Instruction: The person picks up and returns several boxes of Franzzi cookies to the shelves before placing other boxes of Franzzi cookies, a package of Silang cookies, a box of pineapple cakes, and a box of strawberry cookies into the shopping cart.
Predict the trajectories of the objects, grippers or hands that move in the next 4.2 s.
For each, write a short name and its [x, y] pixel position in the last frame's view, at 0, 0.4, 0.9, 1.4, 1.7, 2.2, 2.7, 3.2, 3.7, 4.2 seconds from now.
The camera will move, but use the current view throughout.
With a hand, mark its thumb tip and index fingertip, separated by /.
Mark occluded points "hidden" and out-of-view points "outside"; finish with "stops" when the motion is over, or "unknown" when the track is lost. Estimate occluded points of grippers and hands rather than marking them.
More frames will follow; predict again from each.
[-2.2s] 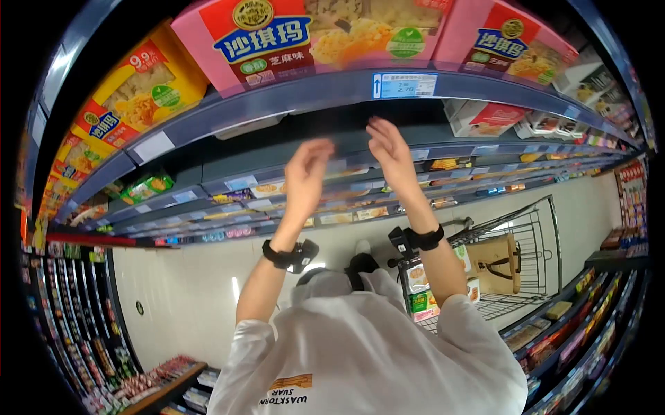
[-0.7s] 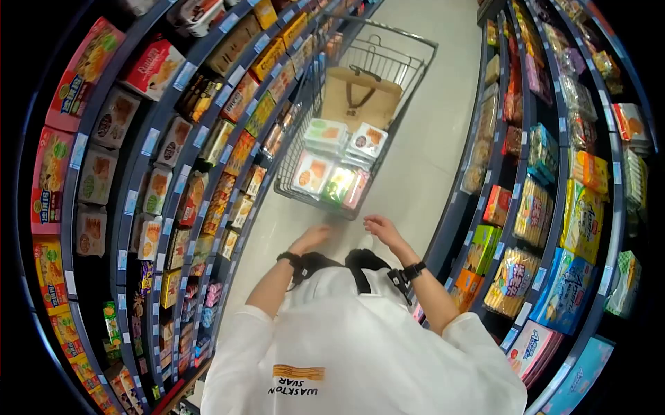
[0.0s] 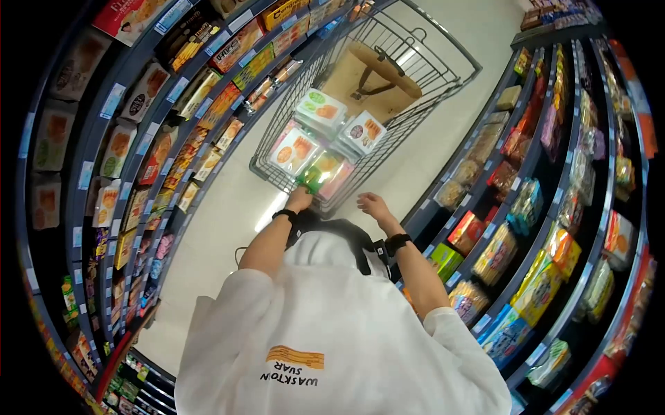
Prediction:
white cookie pack with brown label: [364, 132] [364, 132] [361, 130] [357, 126] [338, 118] [246, 246] [208, 262] [104, 157] [76, 89] [88, 80]
left hand: [311, 193]/[309, 192] [316, 179]/[317, 182] [358, 147]/[356, 151] [363, 136]/[356, 142] [344, 135]/[330, 138] [248, 287]/[233, 283] [218, 309]/[204, 302] [108, 210]/[93, 207] [69, 129]/[61, 125] [71, 110]/[67, 102]
right hand: [360, 198]/[356, 196] [366, 149]/[364, 150] [378, 123]/[376, 121] [370, 116]/[371, 116] [359, 99]/[352, 97] [260, 205]/[253, 197] [220, 229]/[211, 216] [122, 128]/[117, 115] [78, 75]/[82, 56] [81, 67]/[83, 51]

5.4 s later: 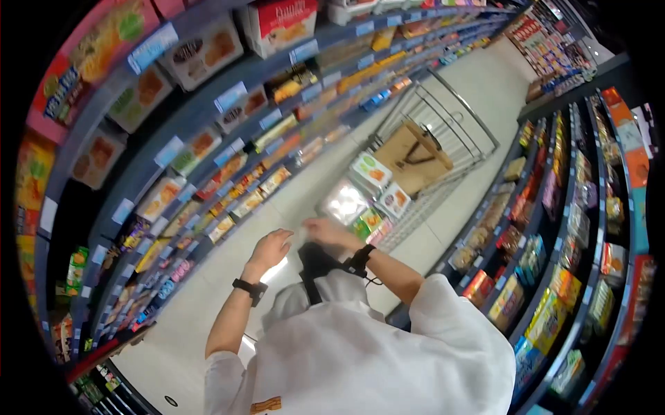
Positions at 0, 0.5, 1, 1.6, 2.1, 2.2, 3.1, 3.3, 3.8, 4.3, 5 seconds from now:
white cookie pack with orange label: [346, 202] [346, 202] [346, 202] [346, 202] [346, 202] [346, 202] [378, 197] [376, 212] [290, 268] [201, 273] [96, 191]
left hand: [290, 246]/[292, 235] [334, 298]/[337, 292] [342, 286]/[345, 278] [349, 257]/[348, 252] [356, 220]/[340, 220] [355, 219]/[341, 221] [369, 206]/[367, 205] [365, 231]/[366, 232] [280, 297]/[277, 291] [204, 317]/[194, 305] [95, 231]/[89, 221]
right hand: [309, 231]/[305, 223] [388, 286]/[385, 284] [414, 272]/[413, 268] [399, 227]/[396, 226] [370, 204]/[369, 199] [365, 204]/[363, 197] [391, 184]/[389, 180] [388, 196]/[386, 193] [313, 261]/[309, 251] [237, 268]/[224, 248] [115, 184]/[109, 164]

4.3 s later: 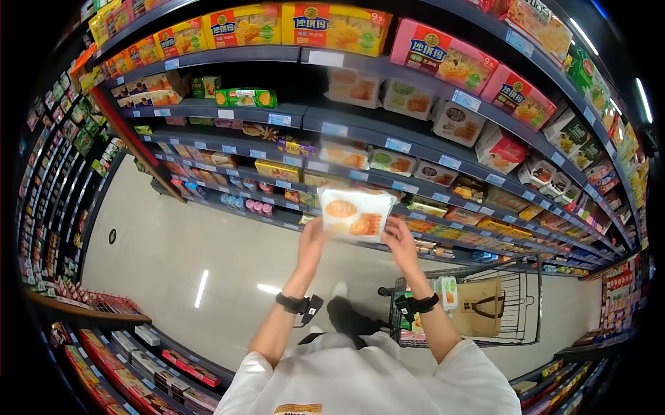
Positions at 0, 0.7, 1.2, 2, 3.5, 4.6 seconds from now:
white cookie pack with orange label: [355, 214] [355, 101] [350, 99] [351, 99] [350, 94] [350, 94]
left hand: [329, 231]/[326, 220] [334, 111]/[330, 101] [330, 98]/[328, 93] [331, 97]/[327, 91] [349, 293]/[351, 287] [414, 327]/[409, 323]
right hand: [383, 236]/[387, 220] [380, 117]/[385, 106] [372, 107]/[377, 99] [371, 106]/[378, 98] [398, 326]/[396, 324] [437, 324]/[434, 323]

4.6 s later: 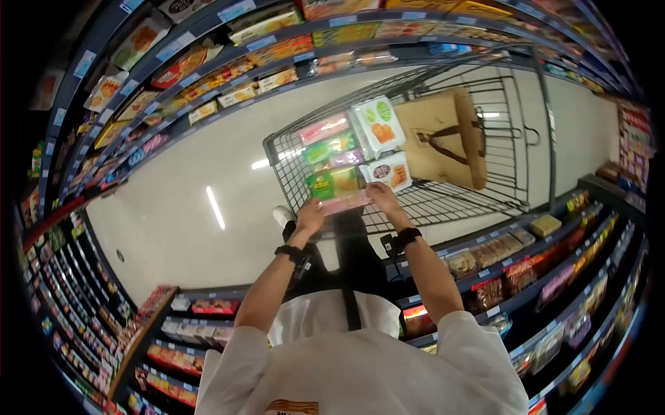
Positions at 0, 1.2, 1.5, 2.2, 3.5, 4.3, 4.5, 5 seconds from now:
green pineapple cake pack: [334, 184] [320, 171] [204, 248] [102, 290] [43, 218] [32, 184] stops
left hand: [324, 208]/[318, 200] [309, 197]/[295, 180] [191, 284]/[174, 257] [110, 315]/[98, 302] [45, 237]/[42, 237] [34, 200]/[32, 197] stops
right hand: [365, 189]/[364, 186] [348, 168]/[357, 153] [230, 248]/[230, 223] [95, 296]/[90, 275] [43, 219]/[38, 207] [32, 200]/[29, 182] [33, 201]/[30, 181] unknown

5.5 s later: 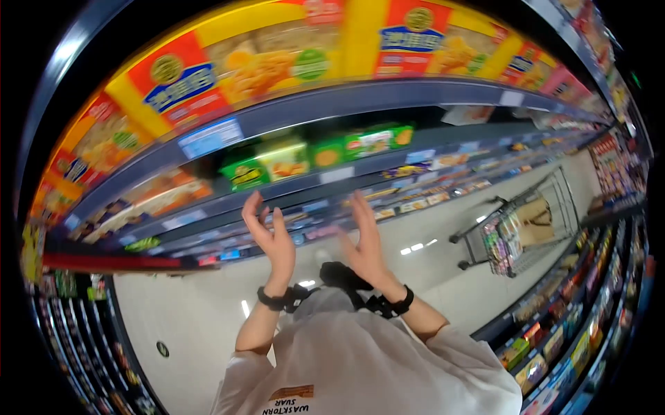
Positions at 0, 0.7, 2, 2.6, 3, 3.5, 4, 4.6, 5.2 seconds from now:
white cookie pack with brown label: [517, 245] [517, 245] [517, 245] [517, 245] [517, 245] [514, 245] [535, 235] [547, 241] [524, 284]
left hand: [276, 210]/[259, 195] [498, 300]/[497, 300] [552, 256]/[548, 256] [545, 239]/[542, 241] [520, 249]/[515, 250] [523, 243]/[516, 246] [539, 233]/[533, 232] [554, 244]/[552, 244] [530, 300]/[527, 299]
right hand: [344, 232]/[355, 200] [501, 302]/[500, 294] [556, 254]/[556, 248] [548, 238]/[545, 238] [528, 234]/[525, 235] [523, 238]/[520, 239] [548, 226]/[544, 227] [560, 235]/[559, 233] [539, 276]/[538, 273]

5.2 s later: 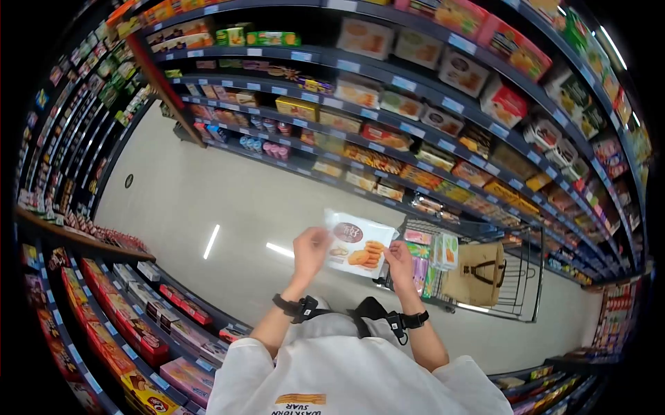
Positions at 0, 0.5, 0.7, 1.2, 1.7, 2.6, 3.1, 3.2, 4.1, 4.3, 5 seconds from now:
white cookie pack with brown label: [357, 245] [331, 180] [339, 151] [351, 120] [323, 103] [394, 78] [462, 68] [464, 70] [471, 77] [469, 77] [458, 72]
left hand: [328, 237]/[325, 232] [303, 177]/[299, 173] [311, 149]/[308, 145] [324, 111]/[324, 110] [303, 104]/[301, 99] [371, 90]/[372, 74] [447, 77]/[442, 64] [449, 78]/[445, 64] [454, 82]/[449, 73] [448, 88]/[447, 79] [380, 130]/[379, 130]
right hand: [384, 250]/[387, 246] [358, 183]/[361, 180] [366, 156]/[370, 153] [374, 126]/[379, 122] [341, 112]/[350, 106] [405, 101]/[422, 97] [472, 84]/[482, 84] [474, 84]/[485, 83] [467, 90]/[480, 86] [460, 93]/[471, 87] [390, 128]/[395, 123]

